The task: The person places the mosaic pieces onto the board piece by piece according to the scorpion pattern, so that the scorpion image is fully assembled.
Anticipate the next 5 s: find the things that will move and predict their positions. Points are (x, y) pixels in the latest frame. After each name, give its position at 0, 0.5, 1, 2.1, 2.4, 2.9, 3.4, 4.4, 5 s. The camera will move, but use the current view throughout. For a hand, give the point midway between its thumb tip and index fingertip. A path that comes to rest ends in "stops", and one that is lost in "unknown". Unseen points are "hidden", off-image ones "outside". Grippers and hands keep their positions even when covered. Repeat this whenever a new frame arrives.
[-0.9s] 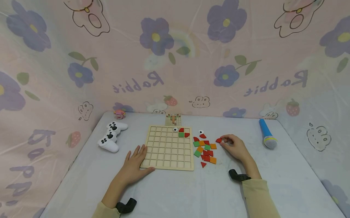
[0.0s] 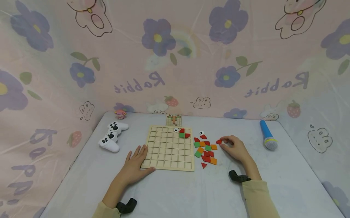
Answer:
red quarter-circle mosaic piece: (219, 142) (219, 142) (219, 141) (213, 139) (212, 138) (210, 138) (213, 138) (212, 137) (203, 133)
right hand: (223, 143) (223, 143) (222, 142) (217, 140) (215, 140) (213, 139) (218, 140) (215, 139) (206, 134)

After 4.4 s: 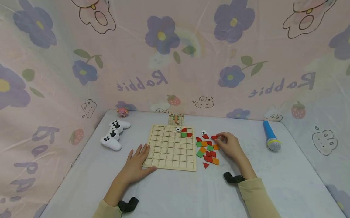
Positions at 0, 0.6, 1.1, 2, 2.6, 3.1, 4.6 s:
red quarter-circle mosaic piece: (214, 137) (206, 132) (188, 129) (178, 133) stops
right hand: (218, 139) (209, 134) (190, 131) (180, 136) (178, 135) (178, 135) (206, 131)

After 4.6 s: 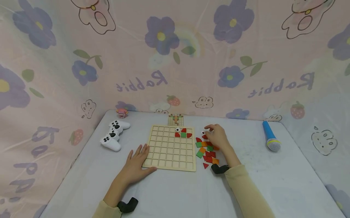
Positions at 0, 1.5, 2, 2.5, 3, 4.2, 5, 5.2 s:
white eye mosaic piece: (203, 133) (203, 131) (201, 126) (179, 126) (168, 128) stops
right hand: (206, 131) (206, 132) (202, 127) (181, 127) (169, 129) (181, 121) (209, 134) (213, 137)

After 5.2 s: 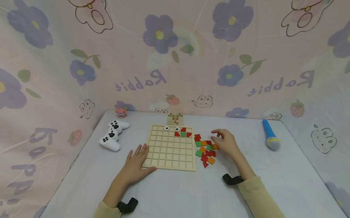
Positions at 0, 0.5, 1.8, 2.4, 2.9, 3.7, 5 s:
red quarter-circle mosaic piece: (208, 142) (209, 142) (212, 142) (212, 142) (213, 141) (209, 135) (165, 132)
right hand: (213, 136) (211, 142) (215, 143) (215, 143) (217, 142) (212, 136) (167, 132)

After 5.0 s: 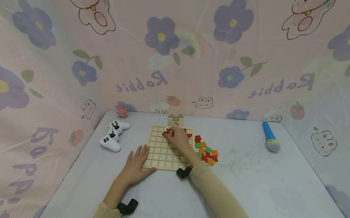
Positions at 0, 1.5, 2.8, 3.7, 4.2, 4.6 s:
right hand: (167, 133) (166, 134) (169, 135) (187, 128) (212, 135) (214, 144)

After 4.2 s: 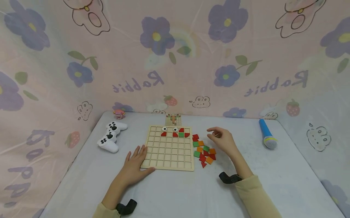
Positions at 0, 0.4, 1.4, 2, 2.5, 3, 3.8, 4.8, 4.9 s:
right hand: (209, 134) (211, 143) (209, 150) (209, 146) (207, 148) (207, 146) (200, 135) stops

